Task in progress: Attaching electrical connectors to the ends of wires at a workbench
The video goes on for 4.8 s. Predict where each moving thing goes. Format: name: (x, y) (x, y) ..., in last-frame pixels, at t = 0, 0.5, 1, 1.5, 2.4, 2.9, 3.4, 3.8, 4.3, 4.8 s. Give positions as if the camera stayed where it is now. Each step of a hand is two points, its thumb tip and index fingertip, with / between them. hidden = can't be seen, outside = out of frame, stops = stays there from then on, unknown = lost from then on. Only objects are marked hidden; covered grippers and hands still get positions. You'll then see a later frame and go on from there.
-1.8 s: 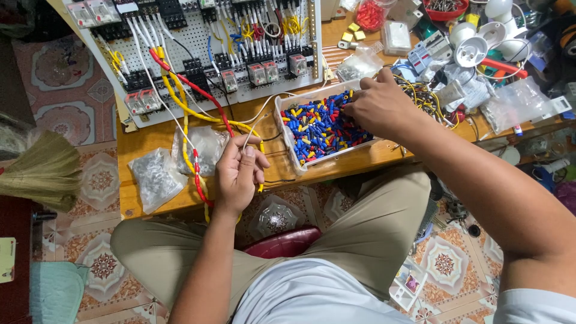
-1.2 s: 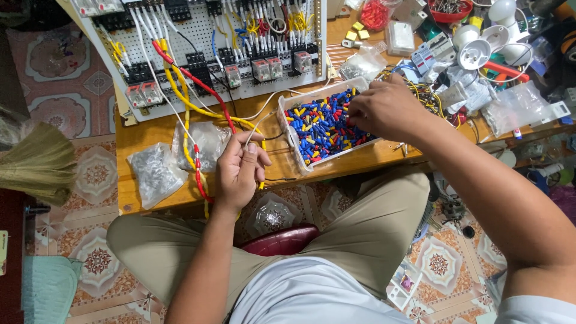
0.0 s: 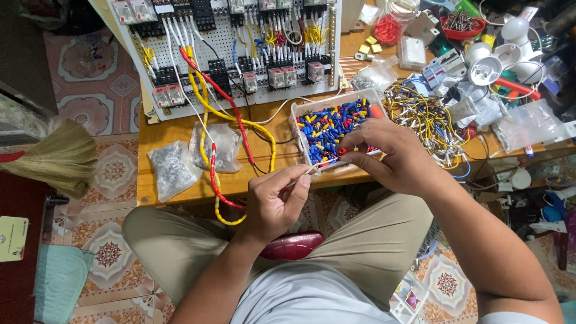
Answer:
white wire with red sleeves: (218, 193) (217, 192) (217, 193) (233, 185) (234, 184) (237, 184) (244, 182) (239, 183) stops
small red connector sleeve: (343, 151) (345, 154) (343, 157) (338, 166) (356, 155) (349, 151) (352, 155) (335, 164) (338, 173) (336, 177)
small red connector sleeve: hidden hidden hidden hidden (353, 172) (347, 170) (355, 168) (354, 168) (374, 167) (364, 170)
left hand: (306, 177)/(315, 171) (302, 174)/(312, 171) (304, 172)/(313, 171) (311, 184)/(321, 202) (316, 175)/(329, 188) (319, 174)/(330, 191) (325, 170)/(338, 183) (317, 172)/(330, 182) (320, 182)/(334, 188) (324, 184)/(334, 191)
right hand: (341, 155)/(337, 146) (345, 157)/(341, 150) (342, 158)/(340, 153) (333, 166)/(331, 163) (356, 163)/(342, 151) (348, 161)/(341, 149) (357, 156)/(354, 142) (357, 168)/(357, 145) (371, 173)/(389, 146) (364, 170)/(372, 157)

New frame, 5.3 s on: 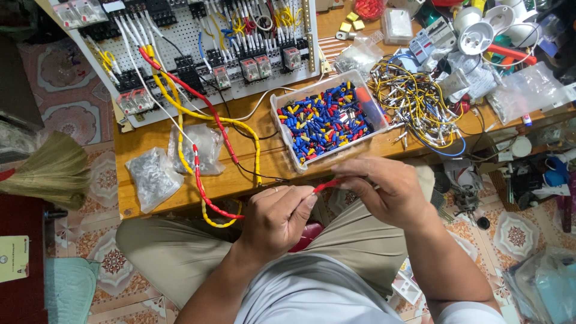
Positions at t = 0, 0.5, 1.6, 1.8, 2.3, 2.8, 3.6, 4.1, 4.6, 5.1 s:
white wire with red sleeves: (203, 194) (210, 198) (217, 177) (202, 193) (211, 179) (214, 185) (213, 188) (211, 184) (210, 186) (211, 189)
small red connector sleeve: (320, 187) (306, 221) hidden hidden hidden hidden hidden hidden hidden hidden
small red connector sleeve: (335, 182) (321, 214) hidden hidden hidden hidden hidden hidden hidden hidden
small red connector sleeve: hidden hidden hidden hidden hidden hidden (320, 114) (311, 115) (308, 123) (299, 129)
left hand: (312, 196)/(318, 197) (317, 238)/(318, 196) (278, 281)/(275, 211) (301, 242)/(311, 233) (271, 118)/(285, 116) (272, 122)/(286, 121) (283, 128)/(294, 124) (292, 131)/(297, 126) (295, 132)/(300, 132) (294, 133)/(302, 138)
right hand: (345, 179)/(336, 172) (330, 216)/(321, 205) (374, 266)/(373, 269) (333, 245)/(328, 222) (329, 114)/(328, 108) (338, 117)/(338, 110) (317, 115)/(314, 106) (316, 118)/(312, 110) (312, 123)/(306, 118) (306, 125)/(298, 123)

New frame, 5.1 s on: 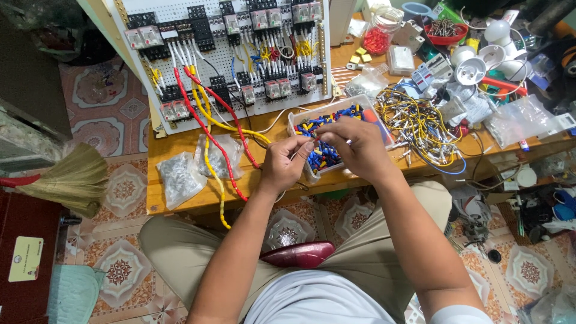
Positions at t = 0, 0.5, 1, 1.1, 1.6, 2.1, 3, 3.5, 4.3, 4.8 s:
white wire with red sleeves: (235, 185) (234, 185) (234, 186) (235, 184) (246, 168) (245, 172) stops
small red connector sleeve: (315, 137) (317, 138) (316, 147) (314, 151) (304, 169) (295, 185) hidden hidden hidden hidden
left hand: (311, 140)/(317, 145) (309, 138)/(316, 143) (309, 147)/(308, 116) (315, 149)/(316, 131) (325, 137)/(331, 134) (304, 132)/(311, 125) (307, 129)/(313, 124) (310, 130)/(317, 125) (309, 131)/(308, 134) (297, 128)/(307, 120)
right hand: (322, 133)/(315, 131) (327, 138)/(323, 131) (320, 147)/(319, 140) (321, 148)/(319, 144) (340, 115)/(334, 109) (354, 125)/(353, 124) (336, 123)/(334, 115) (330, 119)/(325, 116) (342, 128)/(340, 127) (355, 127)/(347, 121)

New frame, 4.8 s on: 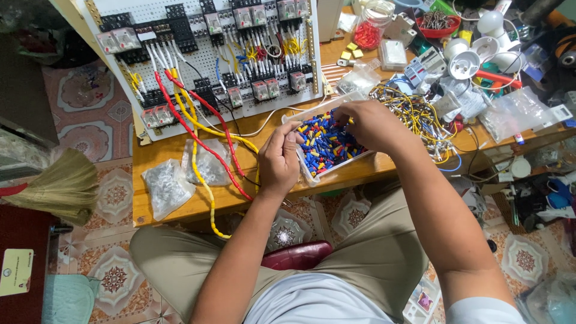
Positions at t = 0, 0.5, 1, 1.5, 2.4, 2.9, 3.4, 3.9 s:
white wire with red sleeves: (235, 184) (236, 183) (249, 184) (279, 197) (263, 178) (236, 173) stops
left hand: (287, 132)/(298, 124) (289, 131)/(300, 124) (296, 133)/(298, 126) (279, 153)/(270, 162) (310, 138)/(310, 135) (295, 137)/(301, 132) stops
right hand: (348, 128)/(339, 122) (339, 125)/(341, 124) (443, 149)/(447, 145) (428, 302)/(422, 297) (469, 172)/(468, 171) (355, 116)/(354, 116) (357, 120)/(357, 121) (357, 122)/(360, 123)

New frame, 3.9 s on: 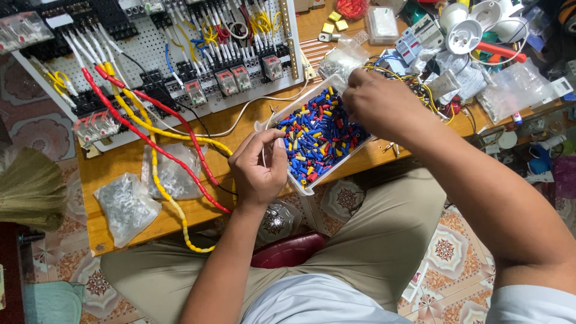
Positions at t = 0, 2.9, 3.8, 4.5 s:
white wire with red sleeves: (207, 195) (287, 194) (201, 188) (203, 191)
left hand: (276, 140)/(284, 136) (295, 130)/(294, 123) (263, 134)/(271, 116) (271, 138)/(274, 120)
right hand: (348, 112)/(352, 113) (484, 241)/(483, 238) (329, 116)/(343, 119) (346, 104)/(329, 104)

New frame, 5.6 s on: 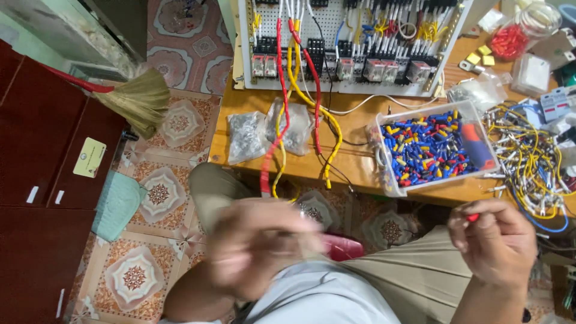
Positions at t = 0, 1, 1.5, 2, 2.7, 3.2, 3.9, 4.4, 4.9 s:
white wire with red sleeves: (265, 176) (261, 175) (252, 187) (254, 190) (262, 193) (269, 190) (284, 181) (250, 164) (285, 150)
black wire with red sleeves: (317, 126) (314, 140) (294, 153) (293, 155) (306, 157) (316, 159) (323, 157) (289, 126) (291, 124)
small red connector sleeve: (472, 218) hidden hidden (378, 217) (364, 225) (352, 231) hidden hidden hidden
left hand: (292, 246)/(312, 229) (355, 194)/(356, 190) (339, 206)/(340, 213) (331, 206)/(329, 207) (344, 220)/(343, 224) (351, 232)/(357, 226) (354, 235)/(353, 232) (322, 188)/(327, 169) (361, 147)/(363, 143)
right hand: (483, 219)/(469, 213) (356, 213)/(356, 203) (362, 222)/(359, 226) (374, 220)/(381, 211) (368, 219)/(372, 213) (361, 230)/(355, 229) (366, 242)/(358, 235) (460, 127)/(448, 123) (450, 122)/(453, 127)

